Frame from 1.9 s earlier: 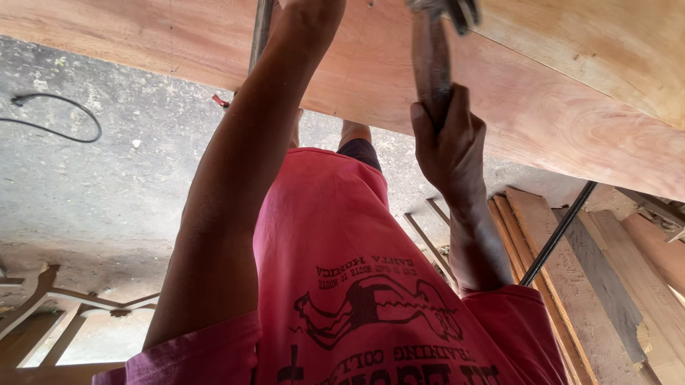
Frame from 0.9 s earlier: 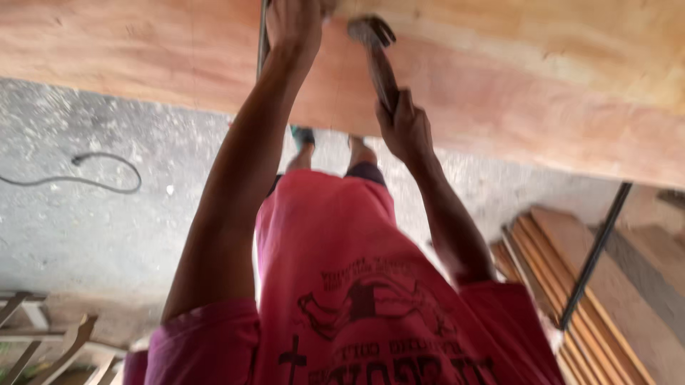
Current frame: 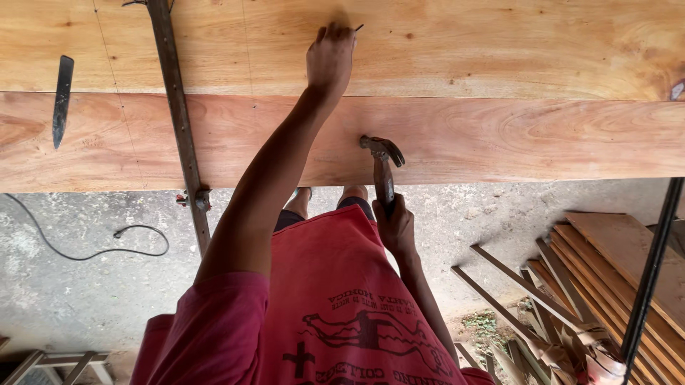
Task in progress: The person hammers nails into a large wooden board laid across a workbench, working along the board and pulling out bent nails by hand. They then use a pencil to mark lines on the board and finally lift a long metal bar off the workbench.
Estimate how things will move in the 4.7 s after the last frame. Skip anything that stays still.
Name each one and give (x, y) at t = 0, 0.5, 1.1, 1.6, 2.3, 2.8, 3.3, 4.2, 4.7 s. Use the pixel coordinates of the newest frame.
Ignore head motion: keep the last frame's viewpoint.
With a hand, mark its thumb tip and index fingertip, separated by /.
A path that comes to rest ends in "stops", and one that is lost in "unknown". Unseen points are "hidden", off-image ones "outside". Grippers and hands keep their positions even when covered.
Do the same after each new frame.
claw hammer: (382, 176) (391, 168) (373, 183) (331, 198) (304, 201) (305, 196) (308, 192) (335, 188) (318, 191)
small metal nail: (358, 28) hidden hidden hidden (260, 161) (268, 159) stops
left hand: (354, 34)/(349, 35) (270, 59)/(269, 54) (264, 154)/(260, 145) (275, 152)/(253, 127) (275, 157)/(256, 138) (279, 153)/(264, 135) (270, 154)/(258, 136) (275, 160)/(259, 138) (278, 160)/(258, 135)
right hand: (376, 202)/(385, 202) (391, 195)/(395, 191) (365, 207)/(369, 212) (323, 234)/(332, 228) (306, 233)/(317, 217) (310, 230)/(320, 215) (312, 226)/(326, 209) (335, 215)/(328, 219) (313, 224)/(320, 226)

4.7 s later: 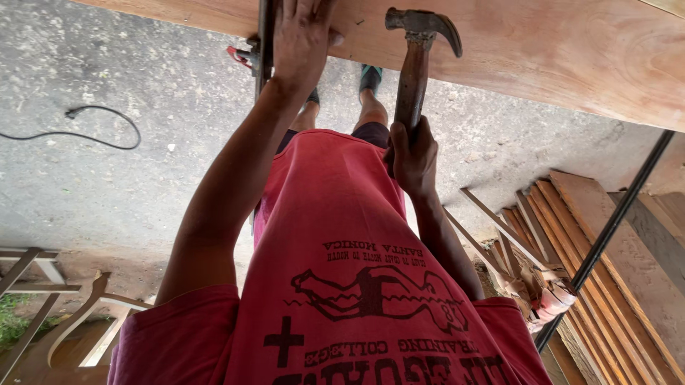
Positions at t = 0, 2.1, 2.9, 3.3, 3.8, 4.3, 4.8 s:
claw hammer: (412, 80) (490, 70) (549, 90) (541, 87) (480, 92) (464, 103) (397, 94)
small metal nail: hidden hidden outside hidden hidden hidden (355, 28)
left hand: (341, 35)/outside (489, 64)/outside outside outside (339, 23)/outside (345, 21)/outside (354, 24)/outside
right hand: (398, 121)/(397, 127) (495, 104)/(518, 89) (507, 136)/(508, 140) (493, 137)/(501, 123) (453, 151)/(456, 139) (436, 167)/(445, 144) (395, 142)/(407, 128)

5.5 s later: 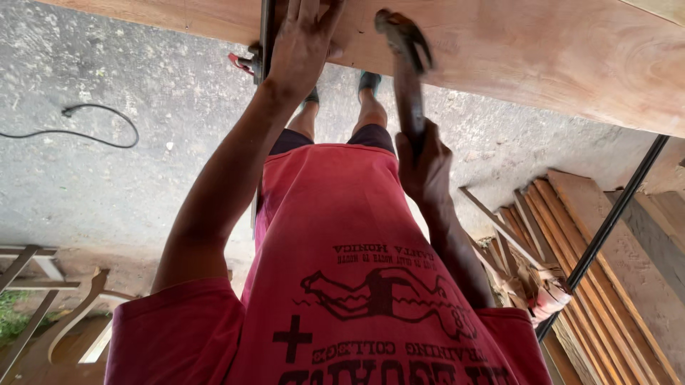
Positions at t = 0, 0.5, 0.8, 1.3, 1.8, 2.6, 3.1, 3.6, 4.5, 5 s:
claw hammer: (408, 83) (423, 101) (420, 99) (385, 83) (410, 95) (396, 77) (438, 93) (531, 78) (514, 76) (498, 41)
left hand: (336, 45)/outside (334, 46)/outside (332, 48)/(339, 0) (333, 43)/outside (333, 46)/outside (336, 42)/(341, 0) outside outside outside outside
right hand: (403, 138)/(414, 128) (400, 140)/(414, 131) (398, 138)/(410, 127) (385, 130)/(399, 127) (389, 129)/(404, 122) (387, 123)/(403, 122) (434, 129)/(440, 129) (518, 112)/(505, 121) (496, 113)/(470, 124) (483, 90)/(458, 105)

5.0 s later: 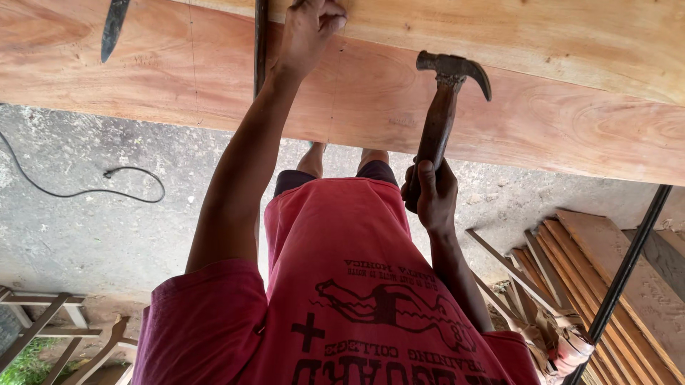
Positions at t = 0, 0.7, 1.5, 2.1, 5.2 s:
claw hammer: (438, 123) (387, 78) (395, 73) (404, 76) (396, 83)
left hand: (344, 17)/(340, 8) (345, 27)/outside (328, 14)/(324, 24) (329, 27)/(328, 8) unknown
right hand: (428, 162)/(415, 170) (384, 120)/(395, 114) (388, 120)/(404, 117) (397, 124)/(403, 126) (399, 121)/(415, 117)

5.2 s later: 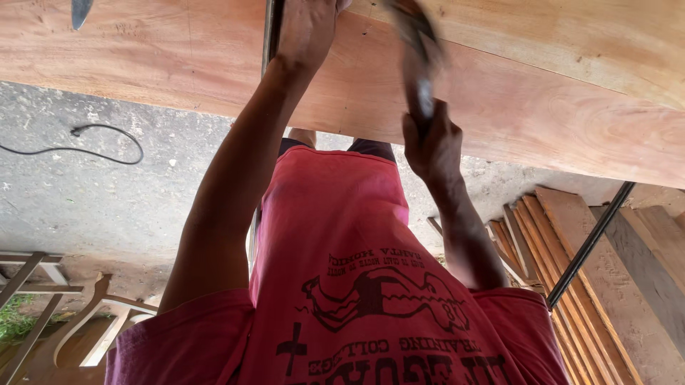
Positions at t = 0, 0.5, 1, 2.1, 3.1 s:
claw hammer: (418, 73) (430, 65) (465, 70) (521, 57) (521, 57)
flat steel knife blade: (81, 11) (81, 11) (81, 11) (286, 35) (388, 16)
right hand: (417, 115)/(433, 111) (413, 114)/(428, 110) (452, 127)/(441, 123) (437, 99)/(452, 78) (391, 33)/(395, 39)

